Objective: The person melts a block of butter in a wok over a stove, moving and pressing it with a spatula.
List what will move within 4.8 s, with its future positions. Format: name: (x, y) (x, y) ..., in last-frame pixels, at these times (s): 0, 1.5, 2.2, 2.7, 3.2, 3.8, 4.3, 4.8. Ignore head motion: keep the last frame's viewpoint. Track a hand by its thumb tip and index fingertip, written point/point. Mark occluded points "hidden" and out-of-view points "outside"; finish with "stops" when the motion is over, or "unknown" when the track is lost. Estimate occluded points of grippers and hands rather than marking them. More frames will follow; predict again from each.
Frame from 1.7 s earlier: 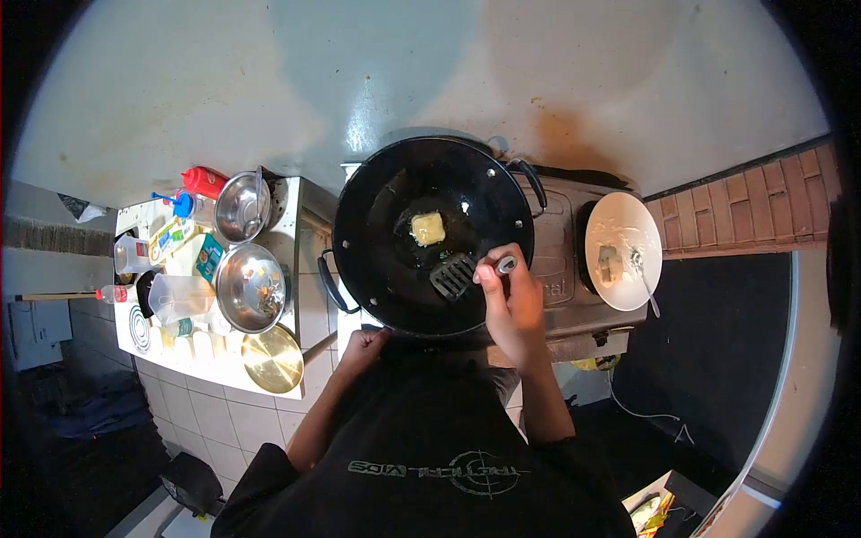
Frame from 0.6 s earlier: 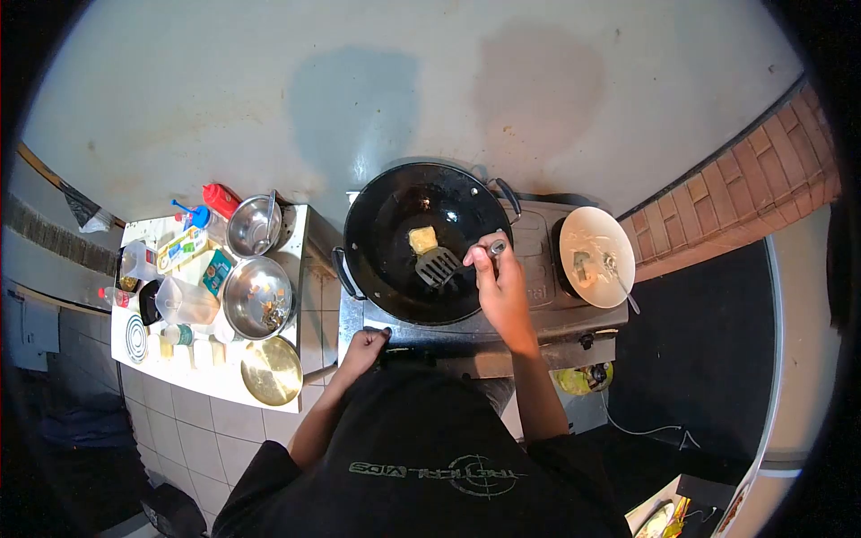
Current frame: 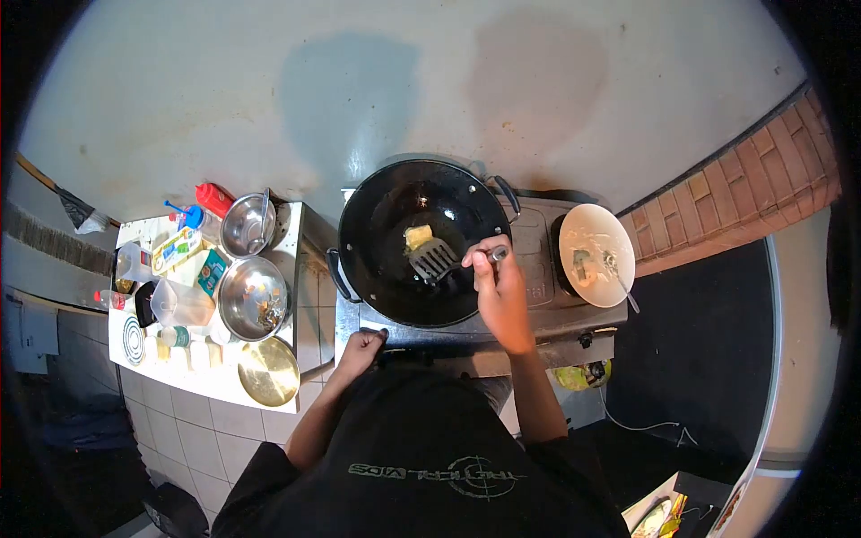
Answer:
slotted metal spatula: (444, 261) (448, 271) (455, 261) (449, 265) (449, 259) (454, 270) stops

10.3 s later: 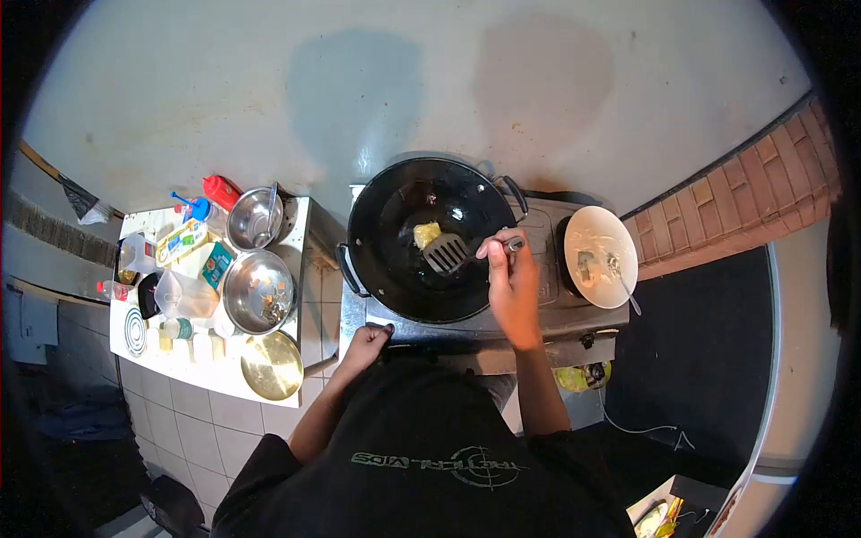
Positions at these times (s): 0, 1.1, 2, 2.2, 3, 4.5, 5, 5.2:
slotted metal spatula: (455, 254) (466, 269) (451, 263) (456, 273) (459, 274) (461, 277) (461, 267) (459, 256)

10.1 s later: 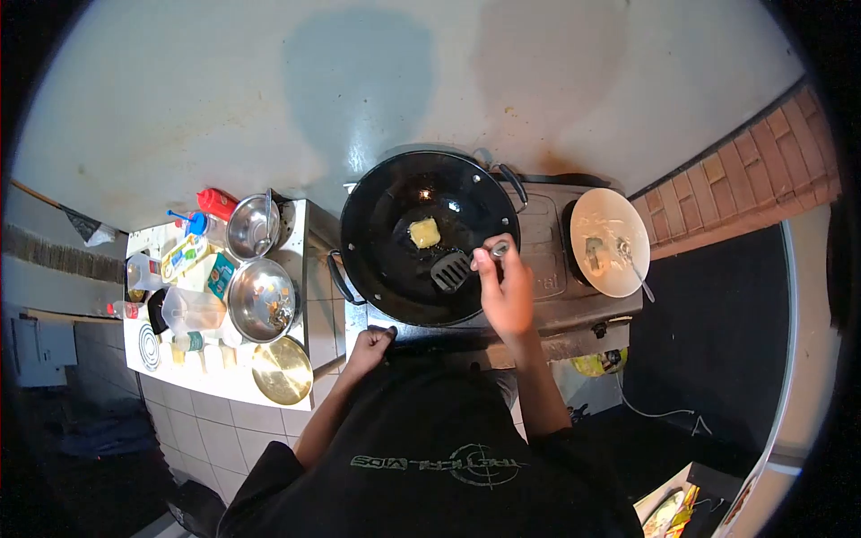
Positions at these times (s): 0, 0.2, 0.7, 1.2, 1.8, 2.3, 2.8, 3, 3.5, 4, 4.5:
slotted metal spatula: (459, 269) (456, 265) (452, 266) (446, 270) (451, 267) (436, 245) (435, 238) (438, 233) (451, 275) (453, 267) (446, 243)
yellow block of butter: (424, 233) (424, 233) (424, 233) (424, 233) (424, 233) (410, 222) (403, 221) (401, 226) (415, 238) stops
right hand: (481, 248)/(489, 251) (479, 245)/(487, 247) (478, 247)/(483, 248) (473, 245)/(480, 248) (464, 244)/(473, 247) (473, 227)/(472, 231) (476, 223)/(477, 228) (471, 217)/(474, 222) (467, 240)/(477, 244) (477, 246)/(482, 249) (494, 252)/(492, 253)

